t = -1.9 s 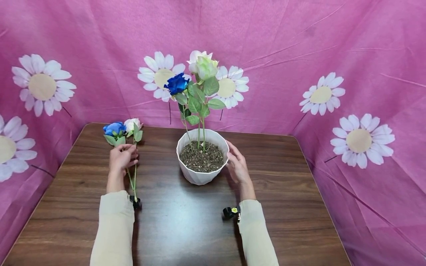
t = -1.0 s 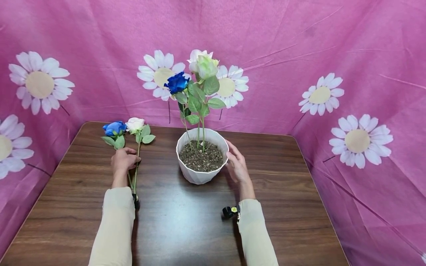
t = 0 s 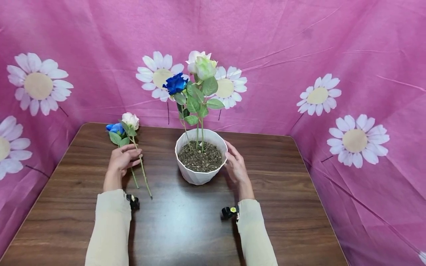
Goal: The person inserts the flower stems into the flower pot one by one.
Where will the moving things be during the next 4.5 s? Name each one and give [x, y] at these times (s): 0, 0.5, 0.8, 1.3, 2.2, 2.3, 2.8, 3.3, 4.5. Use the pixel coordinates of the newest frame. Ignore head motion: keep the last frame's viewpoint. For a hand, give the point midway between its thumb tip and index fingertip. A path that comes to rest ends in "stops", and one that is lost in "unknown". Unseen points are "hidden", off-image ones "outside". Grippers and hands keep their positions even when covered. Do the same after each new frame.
pale pink rose: [136, 145] [131, 138] [127, 135] [123, 127] [120, 122] [120, 121] [131, 112] [144, 107] [183, 109]
left hand: [141, 148] [137, 140] [134, 136] [130, 129] [126, 121] [127, 119] [142, 116] [157, 117] [190, 121]

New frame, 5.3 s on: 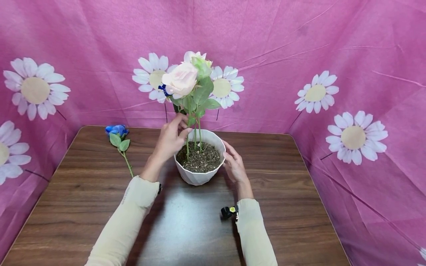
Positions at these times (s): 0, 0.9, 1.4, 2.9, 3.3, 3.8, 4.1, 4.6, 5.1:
left hand: [193, 126] [196, 125] [191, 124] [124, 146] [121, 155] [128, 159] [128, 158] [129, 156] [128, 153]

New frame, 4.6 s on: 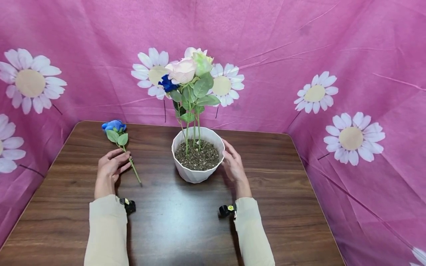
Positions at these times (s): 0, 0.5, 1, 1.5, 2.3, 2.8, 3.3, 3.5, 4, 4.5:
light blue rose: [124, 149] [122, 145] [119, 140] [116, 134] [122, 128] [129, 122] [137, 116] [141, 115] [152, 113] [161, 112]
left hand: [127, 153] [126, 149] [124, 144] [122, 139] [124, 130] [132, 124] [141, 118] [146, 118] [158, 118] [168, 119]

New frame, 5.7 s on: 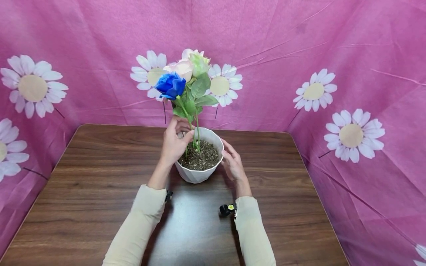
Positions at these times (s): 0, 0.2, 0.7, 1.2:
light blue rose: [186, 115] [192, 118] [204, 122] [207, 128]
left hand: [195, 127] [199, 129] [207, 133] [209, 138]

